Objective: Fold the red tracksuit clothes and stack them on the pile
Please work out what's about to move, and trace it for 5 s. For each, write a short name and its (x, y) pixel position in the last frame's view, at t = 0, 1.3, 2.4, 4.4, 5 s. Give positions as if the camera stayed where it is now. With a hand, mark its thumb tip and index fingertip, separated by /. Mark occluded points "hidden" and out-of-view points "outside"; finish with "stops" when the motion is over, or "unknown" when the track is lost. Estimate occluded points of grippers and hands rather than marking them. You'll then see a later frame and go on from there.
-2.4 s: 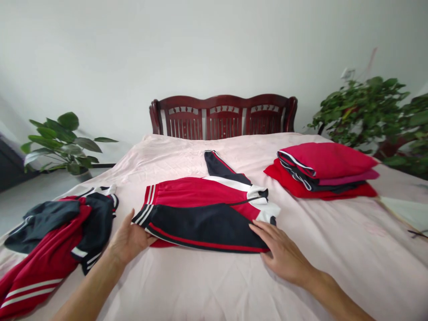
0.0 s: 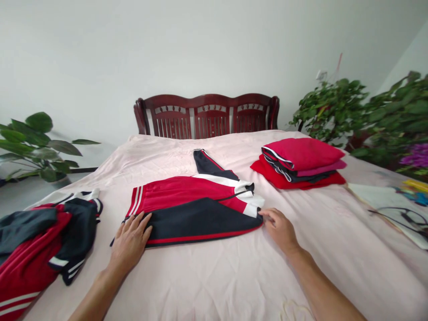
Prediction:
left hand: (149, 227)/(151, 214) (149, 230)/(153, 215) (155, 186)/(149, 180) (178, 203)/(182, 198) (175, 181)/(174, 179)
right hand: (269, 219)/(257, 213) (198, 216)/(196, 202) (225, 170)/(228, 171) (222, 172)/(224, 171) (204, 180)/(195, 179)

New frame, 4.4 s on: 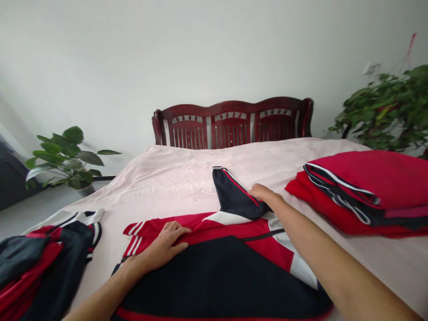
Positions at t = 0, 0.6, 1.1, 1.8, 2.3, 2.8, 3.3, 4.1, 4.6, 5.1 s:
left hand: (188, 243)/(193, 233) (185, 210)/(185, 204) (207, 222)/(206, 215) (161, 230)/(161, 219) (193, 213)/(192, 206) (171, 194)/(168, 195) (143, 217)/(135, 223) (143, 156)/(149, 151) (153, 144)/(157, 142) (129, 210)/(126, 209)
right hand: (246, 194)/(248, 193) (224, 210)/(211, 207) (230, 244)/(213, 240) (270, 222)/(262, 225) (272, 223)/(259, 223) (266, 216)/(265, 220) (254, 206)/(267, 214) (227, 221)/(224, 220) (221, 222)/(227, 218) (239, 249)/(238, 250)

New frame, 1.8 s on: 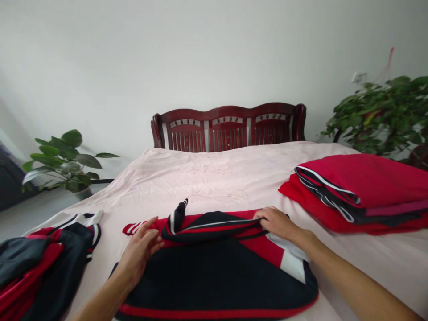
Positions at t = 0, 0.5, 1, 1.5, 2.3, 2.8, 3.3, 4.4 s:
left hand: (160, 229)/(159, 219) (190, 213)/(189, 207) (169, 195)/(166, 197) (143, 217)/(134, 223) (143, 159)/(149, 155) (153, 148)/(157, 147) (129, 210)/(127, 209) unknown
right hand: (263, 221)/(255, 224) (265, 222)/(253, 222) (259, 215)/(259, 219) (249, 206)/(261, 214) (222, 220)/(220, 220) (217, 222)/(223, 218) (234, 247)/(233, 248) (253, 211)/(252, 209)

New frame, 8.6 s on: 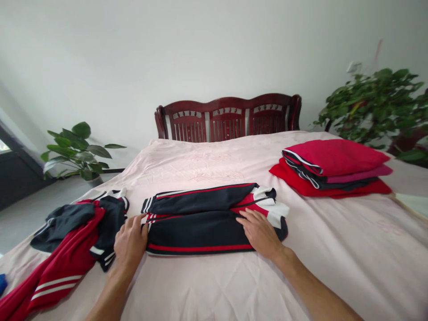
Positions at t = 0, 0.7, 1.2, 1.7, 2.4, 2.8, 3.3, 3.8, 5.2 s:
left hand: (149, 221)/(148, 215) (167, 211)/(171, 201) (170, 211)/(173, 212) (189, 205)/(189, 197) (182, 217)/(182, 203) (181, 216)/(181, 203) (181, 216)/(181, 203) (181, 216)/(182, 203) (171, 209)/(175, 206)
right hand: (244, 226)/(233, 217) (244, 202)/(235, 198) (242, 199)/(237, 201) (233, 188)/(232, 183) (239, 196)/(245, 188) (251, 197)/(255, 190) (279, 197)/(277, 194) (275, 206)/(277, 203) (278, 206)/(277, 203)

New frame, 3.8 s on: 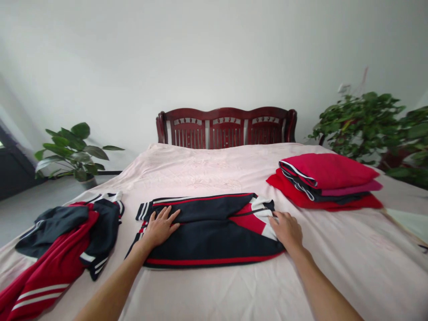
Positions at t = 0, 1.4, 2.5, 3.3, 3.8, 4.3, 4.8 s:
left hand: (177, 224)/(179, 210) (167, 215)/(171, 213) (168, 216)/(171, 213) unknown

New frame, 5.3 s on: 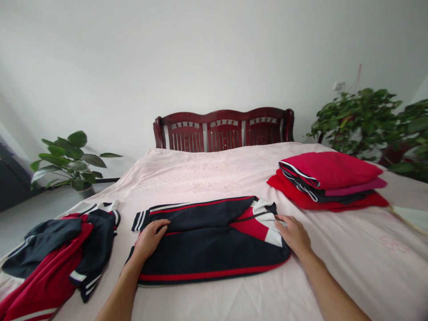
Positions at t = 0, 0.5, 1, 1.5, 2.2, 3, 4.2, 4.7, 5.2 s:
left hand: (167, 226)/(170, 222) (167, 226)/(171, 223) (168, 226)/(171, 223) (230, 218)/(227, 209) (229, 225)/(234, 224) (237, 225)/(238, 227) (179, 220)/(175, 208) (178, 221)/(175, 209) (150, 230)/(151, 218)
right hand: (278, 221)/(276, 216) (278, 220)/(275, 217) (280, 220)/(277, 215) (245, 192)/(242, 189) (233, 199)/(238, 203) (229, 206)/(229, 198) (247, 203)/(255, 195) (206, 227)/(212, 215) (208, 226)/(213, 214)

